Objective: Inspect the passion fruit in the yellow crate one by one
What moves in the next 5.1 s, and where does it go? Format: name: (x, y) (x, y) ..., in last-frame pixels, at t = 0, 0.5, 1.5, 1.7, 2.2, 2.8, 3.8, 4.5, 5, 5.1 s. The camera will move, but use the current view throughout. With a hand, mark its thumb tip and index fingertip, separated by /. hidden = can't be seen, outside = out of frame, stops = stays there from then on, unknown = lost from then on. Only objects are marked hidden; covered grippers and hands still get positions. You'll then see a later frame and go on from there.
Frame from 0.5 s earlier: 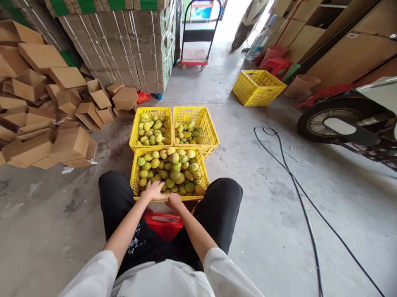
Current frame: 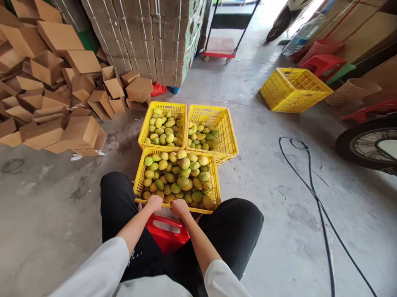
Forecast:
yellow plastic crate of fruit: (177, 180) (176, 180) (177, 179) (177, 180) (177, 180) (181, 172) stops
left hand: (163, 208)/(162, 205) (162, 209)/(162, 205) (163, 209)/(166, 205) (163, 209)/(166, 206) (162, 212)/(165, 208) (166, 174)/(166, 172) (161, 164)/(156, 153) (167, 167)/(156, 153) stops
right hand: (171, 207)/(172, 206) (171, 208)/(171, 205) (172, 209)/(172, 205) (172, 209)/(172, 205) (170, 213)/(172, 208) (179, 185)/(178, 185) (180, 176)/(178, 180) (176, 177)/(172, 180) stops

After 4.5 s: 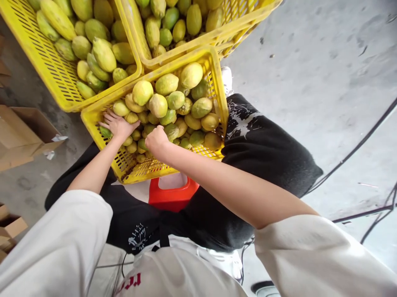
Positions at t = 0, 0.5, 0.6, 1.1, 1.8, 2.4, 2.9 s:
left hand: (140, 121)/(110, 112) (139, 123)/(109, 111) (140, 122)/(109, 110) (144, 118)/(114, 113) (145, 123)/(117, 113) (141, 126)/(117, 112) (154, 122)/(125, 115)

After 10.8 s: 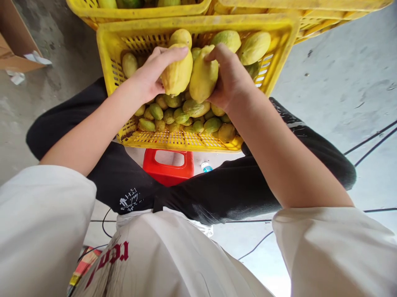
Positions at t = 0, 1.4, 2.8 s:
large ridged yellow fruit: (177, 70) (171, 73) (174, 62)
large green-yellow fruit: (203, 74) (205, 69) (202, 66)
left hand: (183, 50)/(176, 53) (168, 21)/(184, 45) (184, 35)/(189, 42)
right hand: (204, 55)/(202, 54) (202, 10)/(197, 50) (198, 32)/(202, 41)

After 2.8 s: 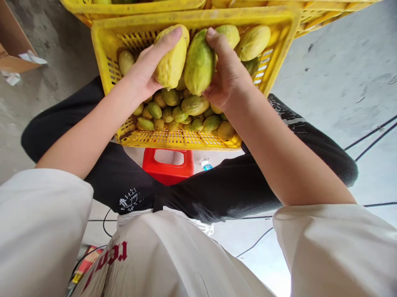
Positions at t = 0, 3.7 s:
large ridged yellow fruit: (171, 59) (159, 45)
large green-yellow fruit: (199, 63) (191, 50)
left hand: (180, 31)/(185, 38) (165, 8)/(161, 7)
right hand: (194, 27)/(199, 37) (178, 25)/(176, 34)

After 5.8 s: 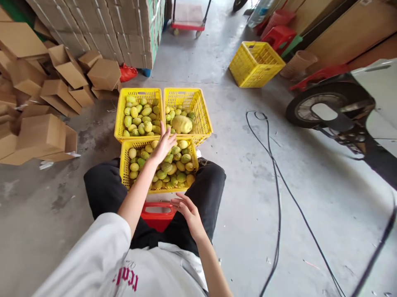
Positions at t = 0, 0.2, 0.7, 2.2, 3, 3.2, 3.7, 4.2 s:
large ridged yellow fruit: (182, 125) (193, 119) hidden hidden hidden hidden hidden hidden
left hand: (177, 127)/(180, 122) (161, 154)/(165, 144) (147, 164)/(155, 156) (160, 164)/(161, 156) (162, 163)/(160, 158) (162, 164)/(159, 162) (168, 157)/(166, 162) (165, 161)/(163, 167)
right hand: (179, 200)/(175, 195) (198, 200)/(194, 194) (180, 165)/(176, 163) (163, 155)/(162, 153) (171, 155)/(165, 147) (168, 154)/(162, 149) (169, 142)/(165, 143) (168, 140)/(167, 144)

